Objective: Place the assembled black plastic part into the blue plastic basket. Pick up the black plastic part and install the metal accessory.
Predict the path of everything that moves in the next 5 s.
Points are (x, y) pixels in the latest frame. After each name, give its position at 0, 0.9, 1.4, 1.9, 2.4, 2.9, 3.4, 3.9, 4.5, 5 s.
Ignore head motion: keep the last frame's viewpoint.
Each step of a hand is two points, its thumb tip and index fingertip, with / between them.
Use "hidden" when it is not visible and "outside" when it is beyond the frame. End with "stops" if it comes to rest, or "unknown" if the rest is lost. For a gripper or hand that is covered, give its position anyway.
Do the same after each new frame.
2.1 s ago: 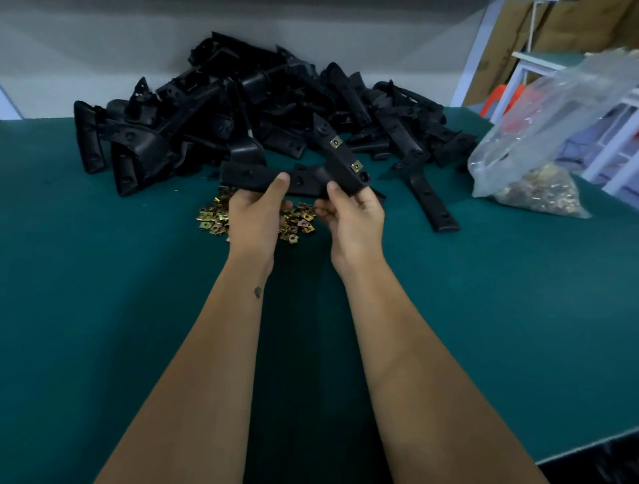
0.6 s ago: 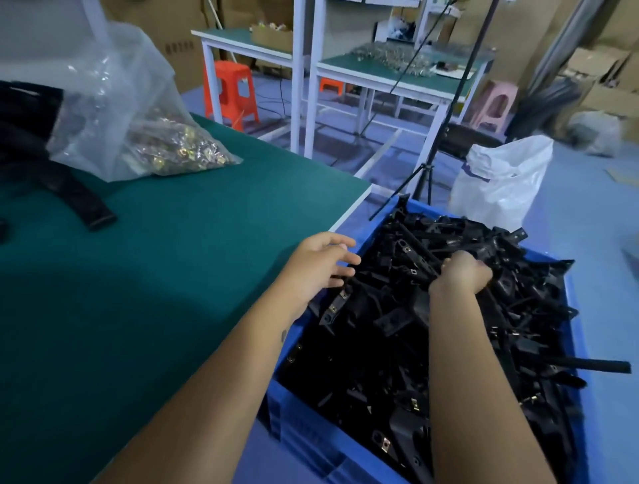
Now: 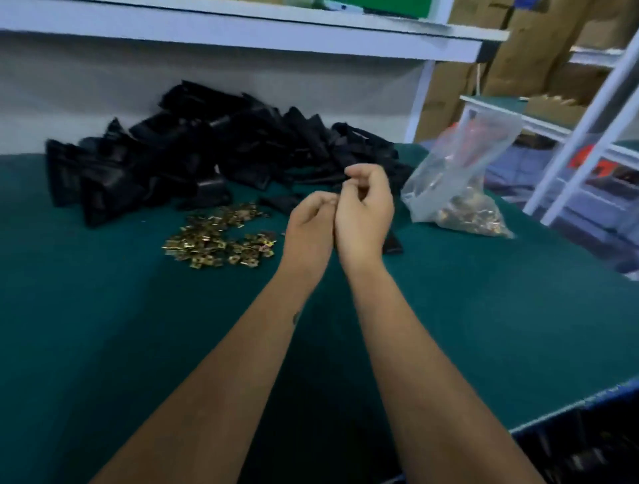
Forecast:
black angled plastic part: hidden (163, 178) (141, 185) (144, 176) (190, 180) (188, 183) (122, 195) (133, 196) (134, 197) (151, 194)
small brass clip nut: hidden hidden hidden hidden hidden hidden hidden hidden (237, 245) (228, 213)
left hand: (331, 206)/(351, 210) (162, 189)/(127, 167) (131, 193)/(136, 198) (169, 198)/(167, 202) (169, 206)/(164, 206) (191, 205)/(189, 195) (149, 204)/(142, 207) (166, 208)/(155, 204) (170, 206)/(160, 208) (182, 208)/(173, 206)
right hand: (351, 186)/(344, 173) (240, 213)/(231, 205) (242, 217)/(230, 211) (238, 207)/(226, 199) (227, 206)/(226, 191) (229, 199)/(231, 179) (226, 245)/(209, 238) (222, 243)/(221, 238) (226, 239)/(222, 223) (222, 216)/(225, 212)

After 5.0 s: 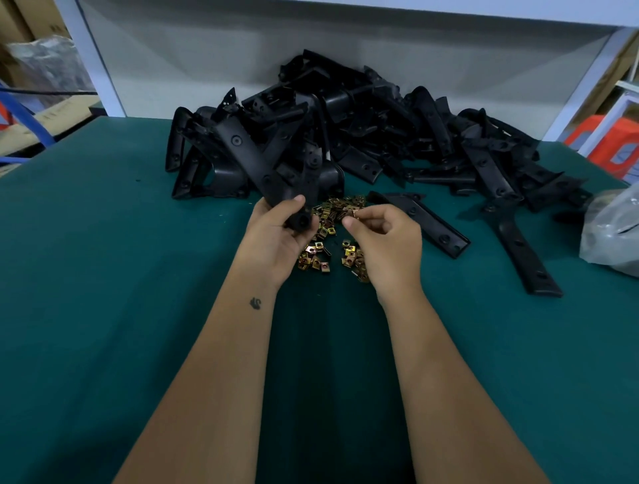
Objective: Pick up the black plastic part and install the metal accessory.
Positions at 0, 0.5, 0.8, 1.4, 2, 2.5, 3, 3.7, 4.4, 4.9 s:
black angled plastic part: (276, 180) (287, 183) (278, 184) (255, 176) (284, 183) (311, 181) (314, 181) (310, 182) (312, 188) (208, 190)
small brass clip nut: (353, 214) (344, 207) (338, 207) (351, 203) (364, 192) (361, 192) (362, 193) (364, 190) (363, 198) (234, 160)
left hand: (305, 200)/(295, 196) (337, 210)/(308, 191) (338, 213)/(301, 194) (313, 200)/(276, 189) (308, 178)/(314, 198) (333, 188)/(334, 201) (338, 192)/(330, 202) (347, 200)/(333, 192) (334, 208)/(337, 195) (229, 195)/(235, 192)
right hand: (346, 215)/(352, 213) (350, 213)/(347, 205) (345, 214)/(341, 209) (359, 209)/(354, 203) (364, 202)/(362, 196) (362, 198)/(360, 197) (362, 198)/(361, 198) (362, 194)/(360, 186) (347, 198)/(358, 197) (354, 218)/(344, 210)

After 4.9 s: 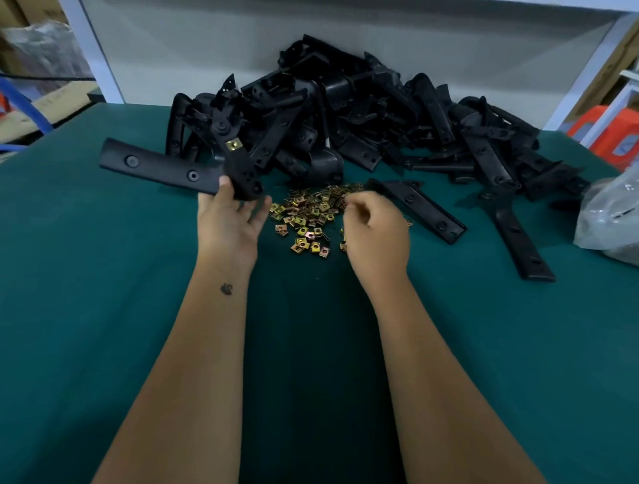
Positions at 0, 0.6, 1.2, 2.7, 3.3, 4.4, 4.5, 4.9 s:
black angled plastic part: (208, 175) (229, 174) (236, 175) (287, 179) (285, 183) (289, 179) stops
small brass clip nut: (234, 145) (261, 151) (271, 153) (319, 170) (315, 169) (323, 172) stops
small brass clip nut: hidden hidden hidden (353, 186) (352, 189) (331, 204) (331, 205) (336, 201)
left hand: (228, 180)/(234, 178) (247, 183)/(251, 183) (255, 183)/(259, 180) (309, 180)/(326, 187) (308, 181)/(326, 187) (311, 183)/(322, 188) (310, 181)/(321, 188) (310, 180)/(320, 194)
right hand: (352, 203)/(342, 196) (305, 240)/(303, 223) (319, 235)/(314, 222) (356, 190)/(358, 185) (353, 194)/(356, 182) (330, 209)/(327, 203) (330, 209)/(326, 204) (338, 205)/(331, 202)

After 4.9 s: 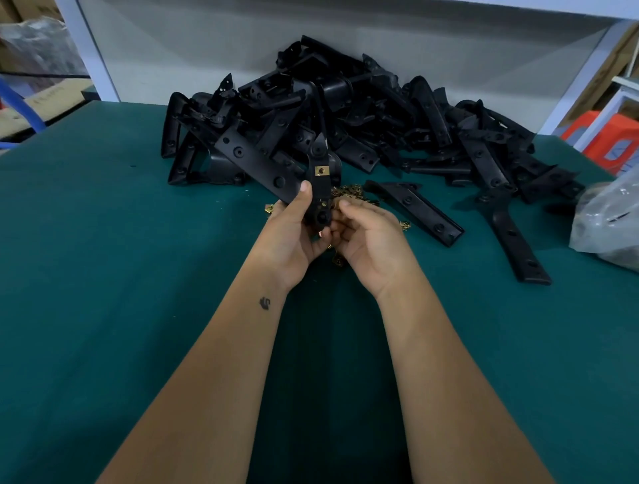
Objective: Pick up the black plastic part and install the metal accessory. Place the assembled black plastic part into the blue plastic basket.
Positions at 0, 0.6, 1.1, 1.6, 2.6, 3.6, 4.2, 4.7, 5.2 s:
black angled plastic part: (287, 180) (282, 177) (291, 178) (291, 187) (304, 181) outside outside hidden hidden
small brass clip nut: (321, 171) (317, 164) (325, 158) (325, 154) (344, 152) hidden hidden hidden hidden
small brass clip nut: (334, 203) (333, 193) (346, 187) (344, 183) (360, 184) hidden hidden hidden hidden
left hand: (308, 181)/(318, 195) (302, 186)/(309, 187) (322, 190)/(321, 185) (323, 194)/(322, 190) (337, 199)/(327, 183) outside outside (605, 299)/outside (360, 235)/(368, 239)
right hand: (336, 207)/(329, 204) (326, 194)/(327, 187) (327, 189)/(348, 181) (330, 190)/(342, 188) (333, 187)/(347, 175) outside outside outside (435, 216)/(450, 199)

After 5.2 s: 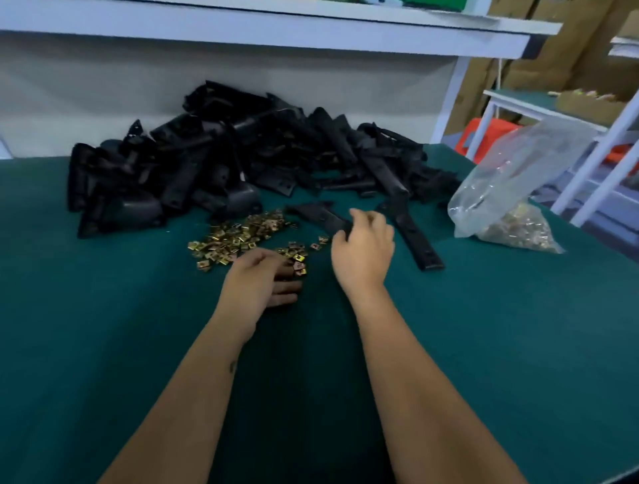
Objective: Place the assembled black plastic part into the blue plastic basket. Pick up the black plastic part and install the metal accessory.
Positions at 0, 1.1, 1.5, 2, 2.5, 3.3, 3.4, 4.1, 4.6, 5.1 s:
black angled plastic part: (324, 217) (252, 237) (301, 263) (141, 219) (105, 226) (163, 230) (160, 230) (168, 228) (171, 226) (208, 218)
heap of brass clip nuts: (248, 242) (248, 242) (248, 242) (248, 242) (248, 241) (255, 266) (250, 263) (241, 274) stops
left hand: (277, 256)/(285, 259) (164, 221)/(195, 201) (277, 283)/(287, 265) (165, 231)/(166, 225) (139, 231)/(139, 226) (178, 230)/(186, 229) (177, 229)/(183, 227) (196, 232)/(198, 222) (195, 231)/(198, 224) (223, 234)/(218, 227)
right hand: (343, 228)/(354, 211) (315, 248)/(302, 221) (350, 232)/(342, 188) (246, 242)/(249, 217) (197, 242)/(209, 219) (264, 226)/(265, 213) (274, 231)/(264, 223) (246, 233)/(245, 235) (244, 241)/(241, 238) (277, 237)/(269, 222)

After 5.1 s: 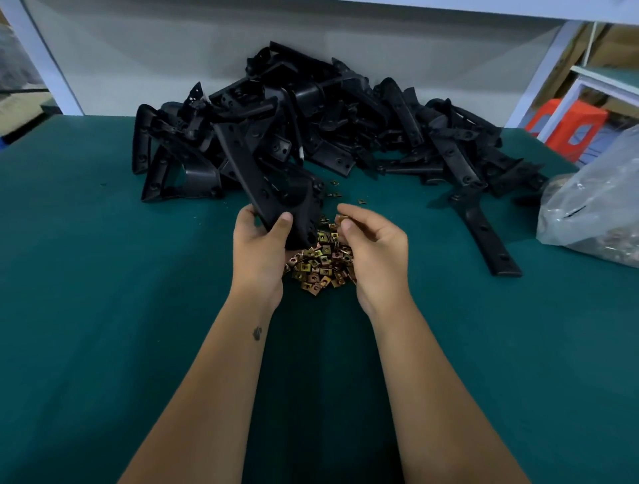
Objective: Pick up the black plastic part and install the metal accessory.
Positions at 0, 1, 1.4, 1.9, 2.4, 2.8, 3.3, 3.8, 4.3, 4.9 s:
black angled plastic part: (272, 195) (284, 203) (287, 201) (288, 202) (278, 204) (275, 205) (269, 200) (250, 201) (250, 203) (255, 202)
small brass clip nut: (339, 219) (344, 210) (339, 209) (341, 213) (324, 217) (321, 216) (305, 207) (286, 203) (286, 204) (291, 204)
left hand: (286, 214)/(281, 205) (301, 219)/(302, 203) (306, 220)/(303, 204) (307, 220)/(304, 204) (302, 202)/(295, 198) (302, 205)/(296, 204) (290, 198)/(291, 199) (271, 202)/(269, 200) (272, 204)/(272, 207) (277, 204)/(274, 208)
right hand: (343, 223)/(338, 206) (342, 219)/(345, 205) (342, 217)/(341, 209) (342, 219)/(341, 212) (320, 221)/(321, 220) (317, 220)/(320, 224) (310, 206)/(307, 214) (334, 169)/(332, 173) (322, 204)/(327, 199) (330, 190)/(331, 180)

